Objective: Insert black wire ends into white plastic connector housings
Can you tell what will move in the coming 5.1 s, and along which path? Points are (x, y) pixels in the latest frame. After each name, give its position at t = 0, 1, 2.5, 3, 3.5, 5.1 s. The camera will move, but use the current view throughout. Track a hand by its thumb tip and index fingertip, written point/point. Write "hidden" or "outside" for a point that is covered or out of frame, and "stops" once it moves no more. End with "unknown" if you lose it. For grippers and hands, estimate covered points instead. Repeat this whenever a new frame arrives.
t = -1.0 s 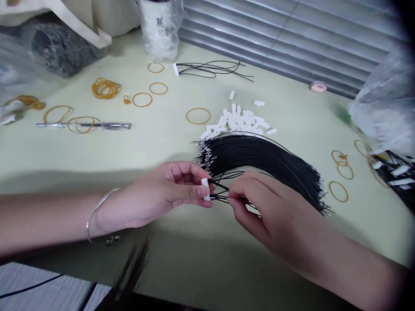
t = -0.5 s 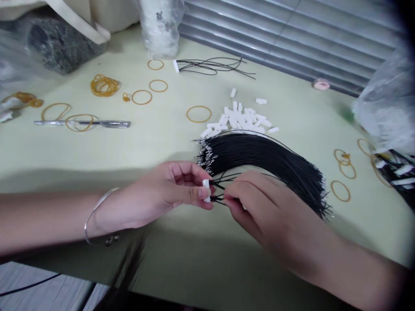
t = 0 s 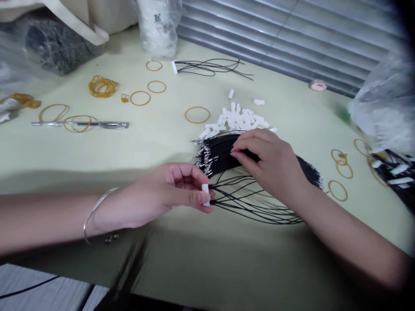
white connector with black wires: (206, 194) (204, 189) (100, 252) outside hidden hidden
right hand: (238, 150)/(234, 152) (242, 201)/(240, 211) (288, 225)/(282, 227) (292, 245)/(283, 240) (334, 259)/(326, 206) outside

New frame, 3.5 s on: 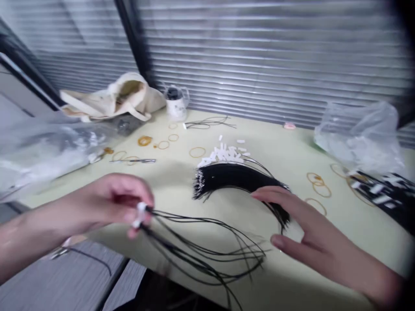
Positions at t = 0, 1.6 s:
left hand: (142, 224)/(147, 215) (197, 215)/(202, 224)
right hand: (264, 233)/(252, 198) outside

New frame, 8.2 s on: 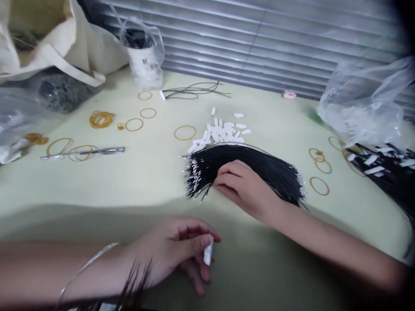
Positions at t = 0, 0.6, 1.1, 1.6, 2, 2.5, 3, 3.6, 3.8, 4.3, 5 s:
white plastic connector housing: (208, 251) (204, 207) (206, 206) (206, 211) (203, 215) (210, 236) (206, 214) (207, 211) (207, 211) (207, 211) (205, 218)
black wire with metal tip: hidden (252, 187) (267, 186) (260, 191) (256, 200) (242, 211) hidden hidden hidden hidden hidden
left hand: (220, 239)/(219, 244) (206, 204)/(212, 210) (208, 205)/(212, 206) (210, 209)/(212, 216) (209, 211)/(213, 221) (212, 241)/(212, 243) (211, 215)/(210, 219) (210, 210)/(212, 215) (210, 208)/(212, 214) (210, 212)/(210, 214) (211, 219)/(213, 225)
right hand: (219, 188)/(217, 189) (225, 195)/(225, 197) (223, 194)/(221, 196) (224, 200)/(223, 205) (220, 211)/(220, 214) (220, 188)/(215, 189) (232, 194)/(230, 196) (231, 199)/(232, 203) (233, 203)/(235, 208) (232, 205)/(231, 208) (220, 212)/(219, 218)

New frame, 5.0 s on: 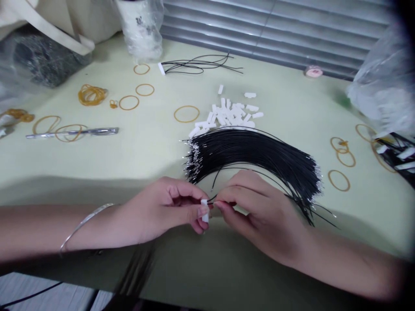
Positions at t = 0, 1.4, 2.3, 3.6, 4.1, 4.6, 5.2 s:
white plastic connector housing: (204, 210) (208, 206) (206, 200) (206, 199) (206, 203) (207, 203) (204, 194)
left hand: (212, 211)/(214, 217) (213, 209)/(211, 209) (211, 201)/(208, 205) (211, 199)/(212, 209) (211, 202)/(211, 211) (214, 203)/(214, 209) (209, 191)/(211, 198)
right hand: (223, 204)/(221, 211) (227, 185)/(227, 186) (230, 193)/(228, 198) (226, 195)/(226, 200) (218, 197)/(214, 203) (218, 142)/(215, 143) (232, 203)/(224, 205)

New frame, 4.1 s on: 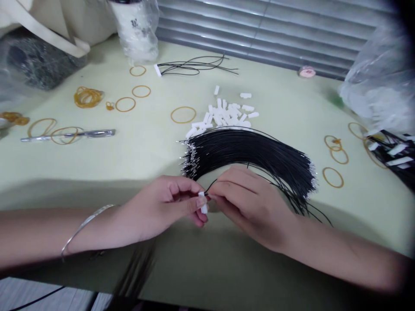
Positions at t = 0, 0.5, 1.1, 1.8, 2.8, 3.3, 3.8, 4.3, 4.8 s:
white plastic connector housing: (203, 202) (204, 202) (201, 193) (201, 195) (202, 194) (201, 194) (203, 198) (203, 198) (200, 191)
black wire with metal tip: hidden hidden (277, 209) (267, 216) (276, 222) (276, 227) (276, 233) (276, 239) hidden
left hand: (207, 201)/(208, 210) (211, 202)/(211, 208) (205, 190)/(208, 197) (207, 193)/(206, 196) (206, 192)/(207, 197) (207, 192)/(207, 195) (207, 195)/(208, 197) (208, 196)/(207, 200) (204, 189)/(207, 190)
right hand: (215, 196)/(211, 202) (214, 142)/(211, 143) (229, 201)/(221, 203) (221, 203)/(221, 214) (251, 175)/(248, 178) (225, 204)/(223, 209) (220, 195)/(221, 201) (226, 144)/(223, 148) (236, 197)/(238, 208)

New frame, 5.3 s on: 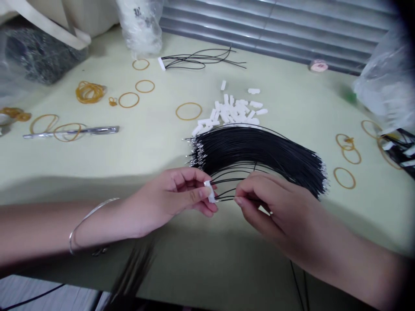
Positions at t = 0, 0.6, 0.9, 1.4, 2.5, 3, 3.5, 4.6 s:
white plastic connector housing: (209, 192) (209, 192) (207, 196) (207, 194) hidden (202, 244) (209, 207) (202, 195)
right hand: (242, 197)/(244, 207) (240, 197)/(243, 207) (232, 202)/(232, 211) (233, 204)/(235, 212) unknown

